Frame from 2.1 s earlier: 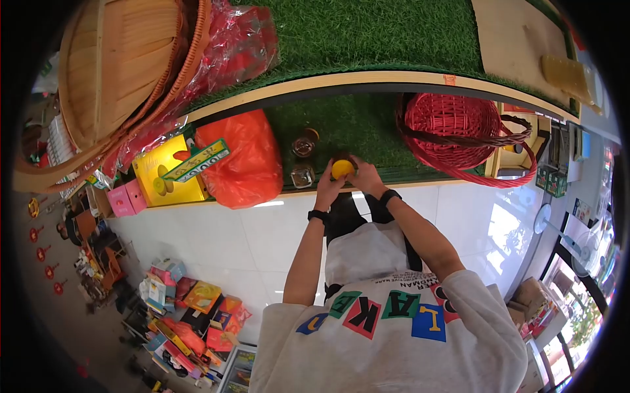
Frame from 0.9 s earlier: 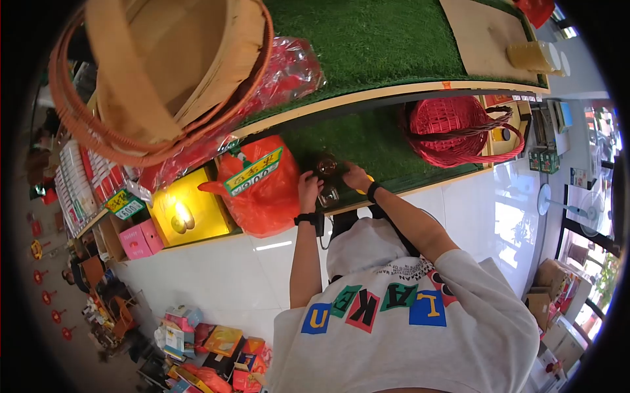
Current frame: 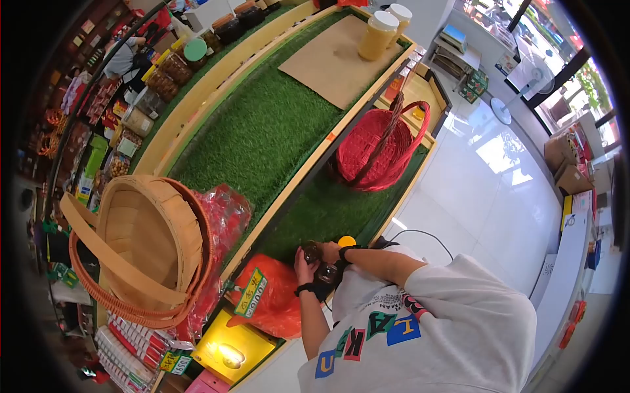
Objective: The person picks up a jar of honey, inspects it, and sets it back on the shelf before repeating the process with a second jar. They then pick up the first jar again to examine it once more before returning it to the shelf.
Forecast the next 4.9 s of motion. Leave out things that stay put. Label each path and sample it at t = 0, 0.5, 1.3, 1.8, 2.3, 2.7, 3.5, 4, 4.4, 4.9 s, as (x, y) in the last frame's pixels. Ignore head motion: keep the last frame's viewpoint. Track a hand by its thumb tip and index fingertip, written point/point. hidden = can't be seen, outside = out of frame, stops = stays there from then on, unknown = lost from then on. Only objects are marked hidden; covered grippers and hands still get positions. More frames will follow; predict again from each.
honey jar with yellow lid: (313, 253) (314, 255) (310, 271) (344, 285) (479, 244) (557, 225) (532, 203) (496, 186) (494, 180) (504, 185)
left hand: (301, 250)/(300, 246) (307, 255)/(307, 250) (306, 290)/(306, 279) (325, 295)/(318, 280) (477, 290)/(449, 258) (549, 267)/(541, 223) (462, 243)/(455, 218) (361, 256)/(337, 241) (364, 246)/(350, 229) (497, 211)/(474, 163)
right hand: (323, 258)/(310, 238) (325, 255)/(323, 252) (313, 266)/(317, 270) (356, 279)/(345, 277) (499, 252)/(457, 220) (569, 240)/(541, 187) (549, 220)/(521, 174) (516, 183)/(490, 175) (513, 178)/(485, 174) (500, 226)/(492, 168)

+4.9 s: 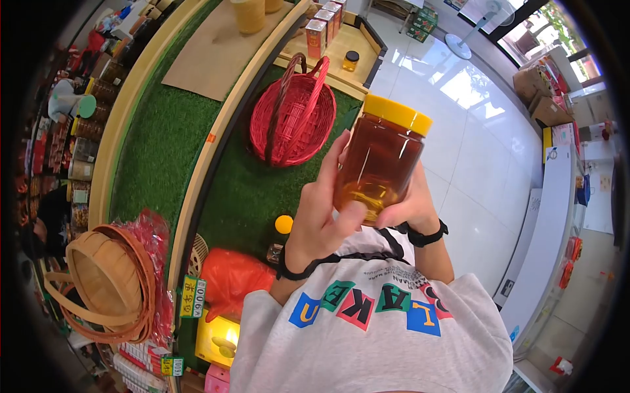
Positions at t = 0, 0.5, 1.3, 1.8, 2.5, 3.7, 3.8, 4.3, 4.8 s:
honey jar with yellow lid: (382, 160) (388, 169) (383, 177) (394, 190) (387, 217) (374, 209) (383, 207) (387, 217) (378, 209)
left hand: (364, 206)/(337, 135) (397, 227)/(358, 133) (406, 238)/(353, 146) (401, 234)/(362, 165) (370, 210)/(368, 160) (324, 229)/(332, 179) (326, 230)/(334, 183) (346, 200)/(360, 169) (382, 234)/(363, 164)
right hand: (372, 226)/(367, 134) (372, 231)/(375, 144) (381, 228)/(368, 152) (409, 208)/(383, 151) (403, 220)/(376, 175) (416, 205)/(375, 180) (429, 195)/(382, 172) (419, 211)/(370, 175) (388, 221)/(368, 173)

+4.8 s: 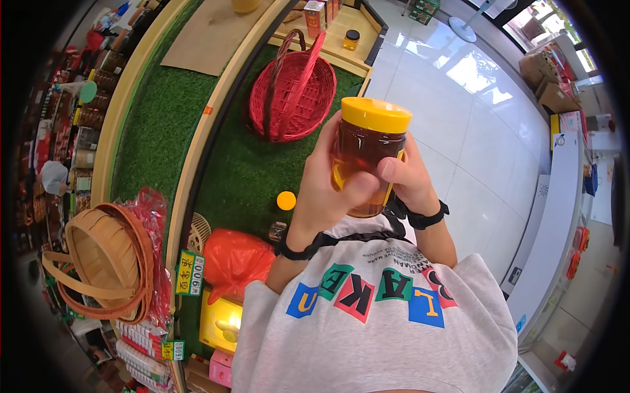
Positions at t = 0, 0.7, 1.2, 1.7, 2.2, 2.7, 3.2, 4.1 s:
honey jar with yellow lid: (369, 155) (383, 141) (399, 141) (413, 126) (402, 135) (367, 143) (327, 161) (301, 167)
honey jar with yellow lid: (286, 201) (286, 201) (286, 201) (286, 200) (286, 200) (278, 194) (264, 202) (267, 195)
left hand: (373, 178)/(353, 113) (405, 187)/(364, 104) (372, 144)/(356, 95) (300, 169)/(291, 152) (297, 202)/(280, 187) (272, 205)/(260, 181) (231, 186)/(266, 159) (280, 196)/(264, 186)
right hand: (379, 163)/(358, 121) (373, 175)/(368, 120) (445, 112)/(387, 96) (451, 105)/(396, 93) (432, 113)/(392, 110) (392, 116)/(356, 115) (344, 125)/(308, 132) (309, 142)/(291, 149)

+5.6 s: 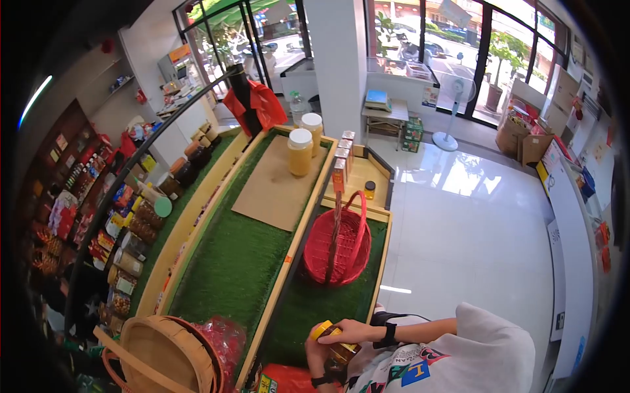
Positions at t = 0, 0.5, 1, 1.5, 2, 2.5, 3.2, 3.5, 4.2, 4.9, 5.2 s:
honey jar with yellow lid: (334, 343) (353, 332) (402, 284) (455, 246) (466, 238) (461, 220) (437, 187) (420, 175) (403, 165) (393, 149) (389, 161)
left hand: (326, 334)/(325, 328) (331, 331)/(337, 327) (400, 283)/(398, 277) (458, 239)/(453, 239) (470, 230)/(465, 232) (464, 212)/(461, 215) (443, 197)/(432, 186) (427, 183)/(416, 174) (410, 169)/(395, 162) (396, 146)/(392, 149) (387, 156)/(390, 163)
right hand: (323, 341)/(331, 340) (343, 329)/(347, 332) (401, 273)/(395, 285) (461, 229)/(448, 241) (473, 221)/(461, 231) (465, 206)/(455, 215) (444, 175)/(438, 174) (430, 167)/(421, 163) (410, 160)/(401, 160) (398, 146)/(387, 141) (395, 158)/(385, 154)

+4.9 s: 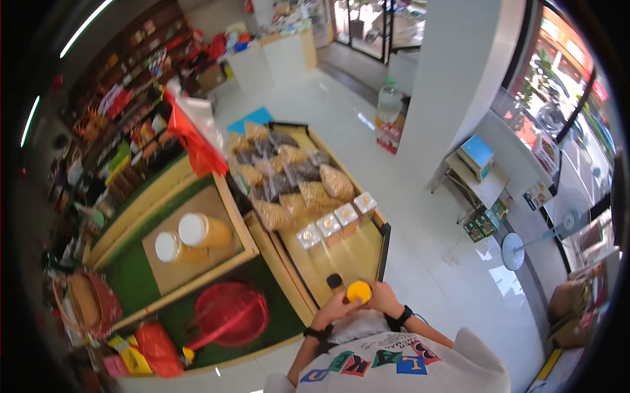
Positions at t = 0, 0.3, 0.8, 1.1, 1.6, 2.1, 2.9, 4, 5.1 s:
honey jar with yellow lid: (358, 295) (360, 290) (356, 275) (354, 275) stops
left hand: (360, 300)/(360, 293) (358, 286)/(360, 291) (354, 272)/(349, 272) (355, 276)/(346, 274) (354, 283)/(348, 277) (352, 302)/(353, 296) (303, 391)/(301, 385) outside outside
right hand: (357, 306)/(360, 282) (359, 301)/(361, 279) (353, 281)/(356, 264) (353, 278)/(354, 263) (370, 280)/(369, 279) (386, 305)/(384, 300) (358, 340)/(357, 334) (312, 365)/(313, 365) (274, 364)/(277, 365)

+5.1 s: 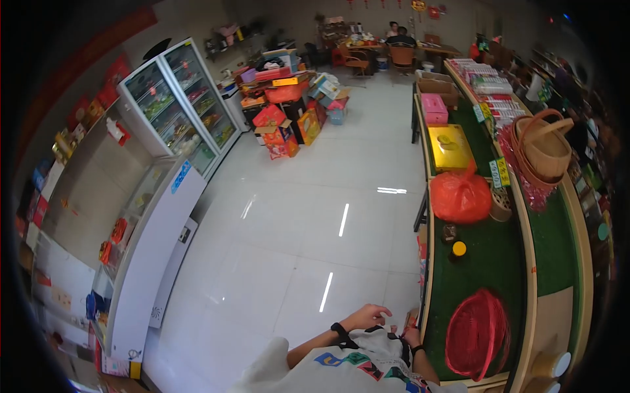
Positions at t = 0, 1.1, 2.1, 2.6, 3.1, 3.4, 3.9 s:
left hand: (382, 320)/(391, 316) (434, 282)/(440, 283) (455, 237)/(457, 239) (452, 249)/(458, 245) (450, 253)/(465, 249) stops
right hand: (404, 331)/(401, 333) (428, 306)/(425, 306) (453, 261)/(455, 261) (453, 260)/(462, 261) (453, 253)/(457, 262) (454, 248)/(458, 259) (455, 249)/(455, 257)

